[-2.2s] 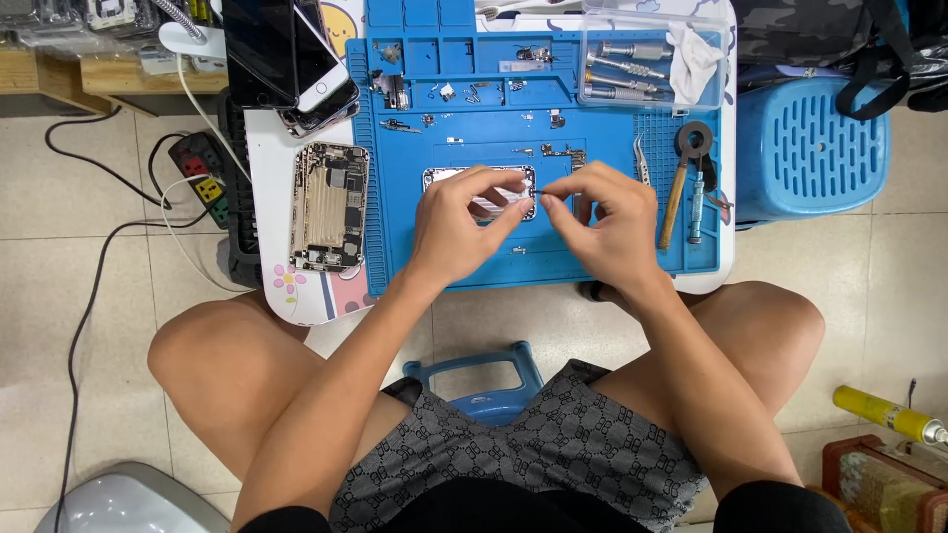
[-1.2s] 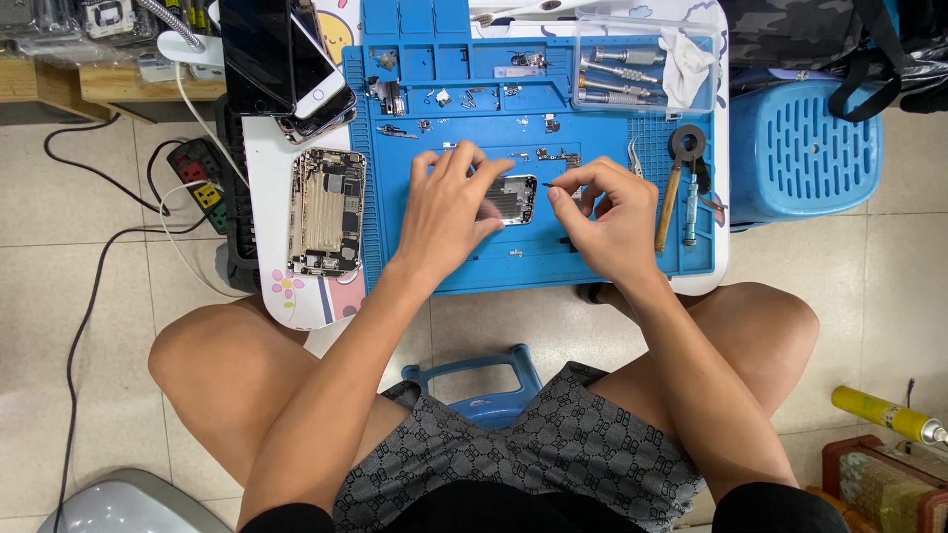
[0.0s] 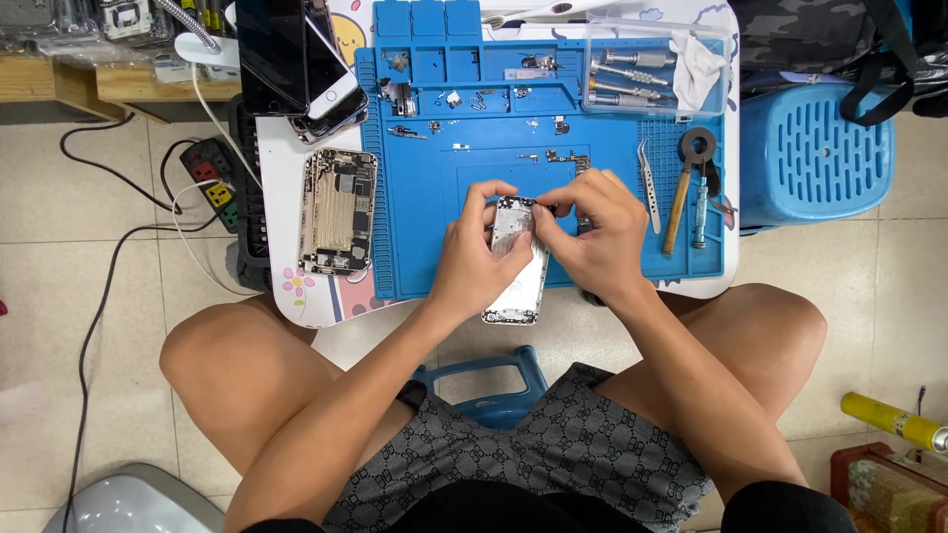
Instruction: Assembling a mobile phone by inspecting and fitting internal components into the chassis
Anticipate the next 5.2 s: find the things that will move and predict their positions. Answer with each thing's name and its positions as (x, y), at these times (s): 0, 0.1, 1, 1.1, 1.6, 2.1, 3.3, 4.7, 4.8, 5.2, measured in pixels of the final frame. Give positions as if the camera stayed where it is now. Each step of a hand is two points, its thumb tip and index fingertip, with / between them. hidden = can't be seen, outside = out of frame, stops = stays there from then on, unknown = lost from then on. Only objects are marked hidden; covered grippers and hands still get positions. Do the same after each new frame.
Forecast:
left hand: (525, 242)/(515, 194) (524, 242)/(514, 196) (524, 215)/(520, 204) (525, 215)/(521, 206) (525, 213)/(521, 206) (527, 213)/(524, 204) (520, 218)/(522, 205) stops

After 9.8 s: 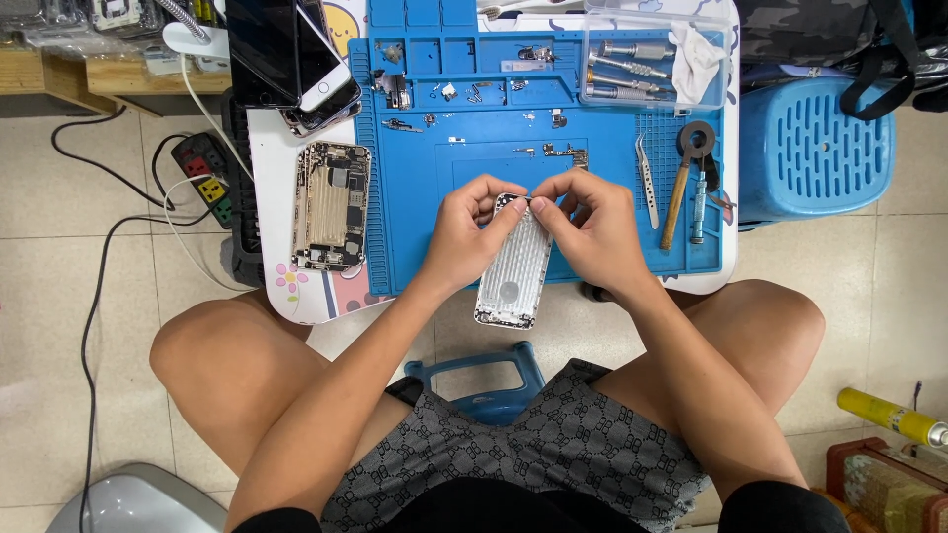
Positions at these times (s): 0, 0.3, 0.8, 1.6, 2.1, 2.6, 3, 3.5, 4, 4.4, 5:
curved metal tweezers: (646, 179) (646, 179) (646, 179) (646, 179) (646, 179) (646, 179) (646, 179) (646, 179) (647, 160) (647, 159) (572, 215)
left hand: (520, 203)/(527, 195) (518, 202)/(526, 194) (513, 205)/(525, 192) (512, 208)/(522, 195) (513, 208)/(523, 195) (512, 207)/(523, 195) (513, 213)/(520, 202) (503, 210)/(509, 204) (494, 204)/(500, 198) (494, 202)/(500, 196) (515, 208)/(523, 198)
right hand: (538, 199)/(533, 199) (539, 200)/(534, 198) (539, 197)/(532, 196) (532, 204)/(529, 201) (532, 206)/(527, 204) (532, 205)/(529, 203) (529, 210)/(525, 212) (545, 194)/(532, 192) (649, 166)/(663, 152) (642, 147)/(635, 143) (546, 208)/(533, 187)

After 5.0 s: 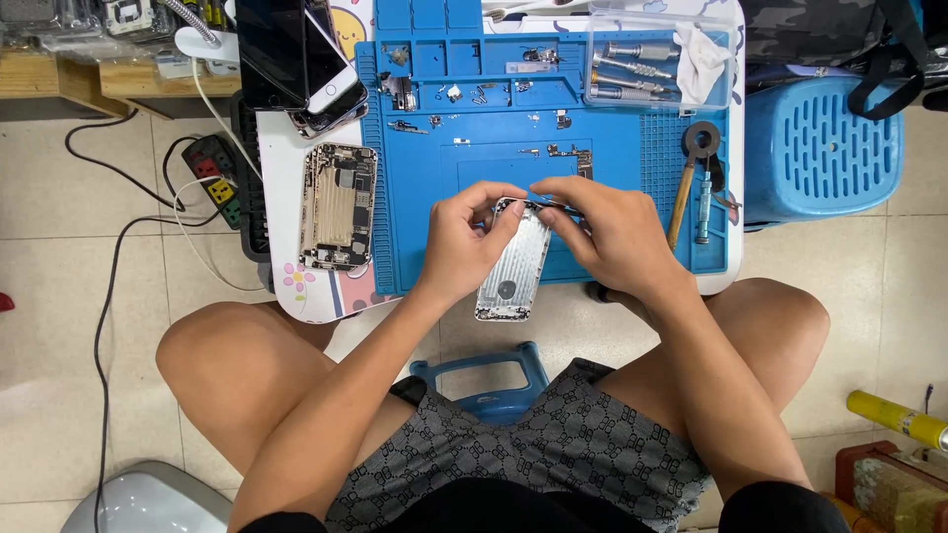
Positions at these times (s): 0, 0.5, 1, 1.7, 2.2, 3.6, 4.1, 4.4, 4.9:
right hand: (545, 205)/(533, 185) (545, 211)/(528, 196) (542, 213)/(525, 199) (542, 213)/(523, 198) (544, 212)/(525, 198) (552, 215)/(531, 203) stops

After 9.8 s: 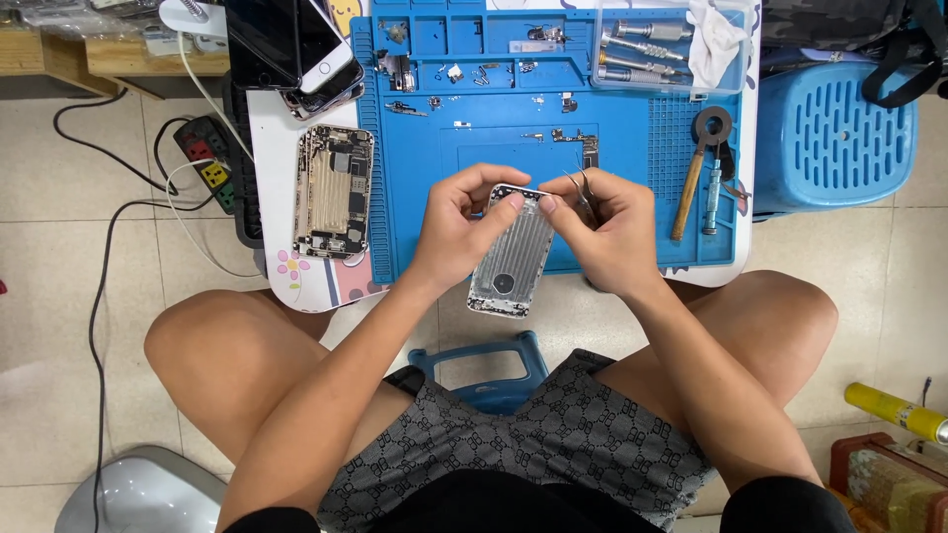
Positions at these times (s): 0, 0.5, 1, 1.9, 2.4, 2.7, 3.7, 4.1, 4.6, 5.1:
empty silver phone housing: (511, 252) (505, 253) (504, 256) (510, 261) (508, 262) (512, 244) (525, 255) (541, 267) (538, 269) (525, 257)
curved metal tweezers: (588, 203) (581, 210) (581, 212) (584, 215) (584, 211) (603, 180) (589, 202) (585, 208) (582, 208) (576, 203)
left hand: (520, 195)/(528, 172) (525, 207)/(530, 196) (522, 207)/(524, 200) (529, 211)/(534, 202) (524, 210)/(534, 200) (492, 182)/(525, 154) (561, 262)/(546, 174) (558, 301)/(556, 191) (554, 303)/(556, 199) (558, 278)/(545, 185)
right hand: (550, 198)/(543, 191) (540, 208)/(538, 200) (541, 211)/(537, 204) (542, 201)/(541, 208) (542, 202)/(544, 210) (562, 182)/(558, 191) (554, 198)/(543, 194) (556, 208)/(550, 208) stops

